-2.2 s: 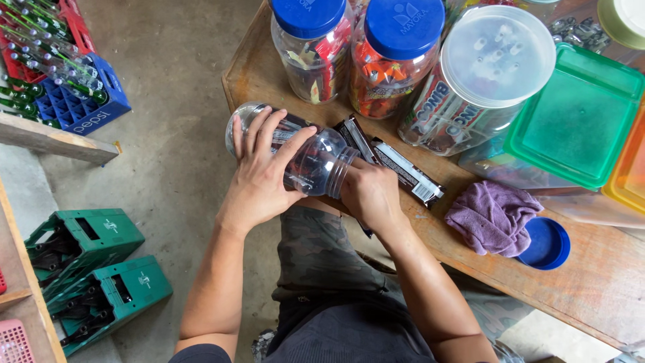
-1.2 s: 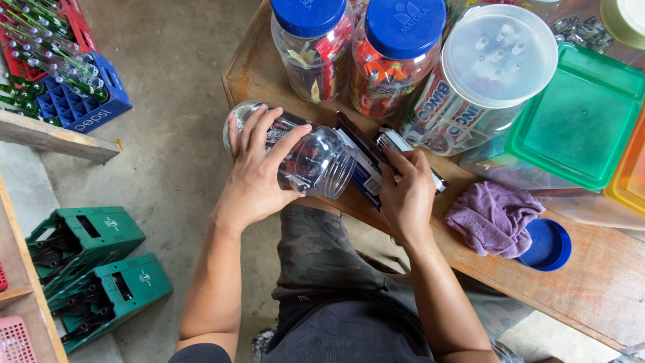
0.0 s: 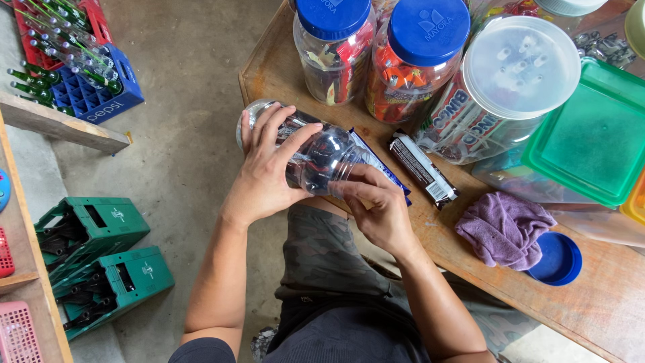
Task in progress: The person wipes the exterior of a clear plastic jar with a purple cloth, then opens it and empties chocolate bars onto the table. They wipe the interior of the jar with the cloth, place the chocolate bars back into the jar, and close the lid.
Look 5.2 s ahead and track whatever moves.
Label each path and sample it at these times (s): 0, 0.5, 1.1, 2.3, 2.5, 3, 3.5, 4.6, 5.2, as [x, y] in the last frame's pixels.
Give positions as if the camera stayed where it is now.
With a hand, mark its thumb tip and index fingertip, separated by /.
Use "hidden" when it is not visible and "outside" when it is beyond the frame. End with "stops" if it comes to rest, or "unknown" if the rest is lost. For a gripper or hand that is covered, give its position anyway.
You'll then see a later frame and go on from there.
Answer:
clear plastic jar: [302, 150] [306, 151] [317, 158] [317, 160] [316, 158] [318, 155] [313, 160] [325, 159] [328, 153]
dark brown chocolate bar: [422, 169] [422, 169] [430, 177] [352, 172] hidden hidden hidden hidden hidden
blue snack bar: [377, 164] [377, 164] [377, 164] [377, 164] [377, 164] [385, 176] [439, 186] [344, 160] hidden
left hand: [321, 195]/[319, 129] [318, 195]/[318, 130] [318, 206]/[316, 129] [330, 209]/[325, 136] [327, 208]/[327, 134] [315, 203]/[308, 123] [310, 203]/[302, 126] [327, 208]/[335, 137] [318, 202]/[324, 123]
right hand: [344, 196]/[332, 182] [369, 190]/[356, 173] [461, 193]/[456, 188] [364, 176]/[383, 167] [361, 166]/[379, 163] [381, 212]/[400, 176] [485, 216]/[474, 214] [364, 178]/[364, 162] [397, 199]/[405, 178]

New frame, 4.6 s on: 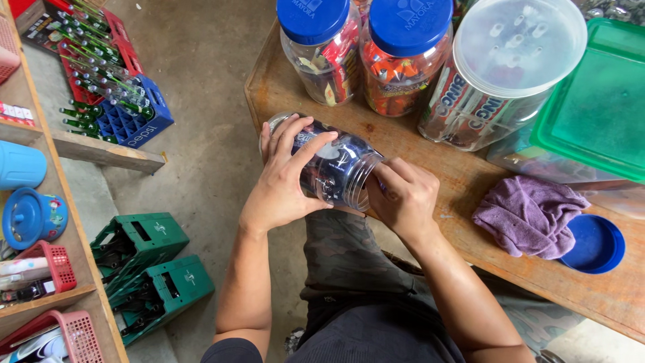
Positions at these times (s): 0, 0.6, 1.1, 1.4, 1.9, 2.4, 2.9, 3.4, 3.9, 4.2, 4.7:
clear plastic jar: [322, 161] [322, 155] [320, 156] [321, 156] [318, 159] [315, 158] [349, 159] [419, 124] [408, 118] stops
blue jar lid: [592, 244] [592, 244] [592, 244] [592, 244] [592, 244] [592, 244] [592, 244] [592, 244] [600, 233] [644, 245] [512, 195]
blue snack bar: hidden [397, 172] [402, 193] [359, 182] [329, 163] [317, 157] hidden hidden hidden hidden hidden
left hand: [335, 208]/[333, 136] [326, 204]/[320, 124] [327, 204]/[322, 125] [334, 204]/[330, 129] [334, 204]/[332, 133] [336, 203]/[333, 137] [358, 207]/[326, 120] [427, 177]/[389, 87] [505, 240]/[507, 216] [525, 231]/[532, 210] [458, 182]/[479, 161]
right hand: [369, 174]/[367, 158] [408, 191]/[414, 169] [450, 205]/[441, 196] [393, 187]/[382, 181] [360, 185]/[354, 172] [343, 175]/[340, 175] [522, 198]/[525, 192] [582, 234]/[608, 208] [565, 254]/[621, 209] [592, 255]/outside [507, 210]/[530, 172]

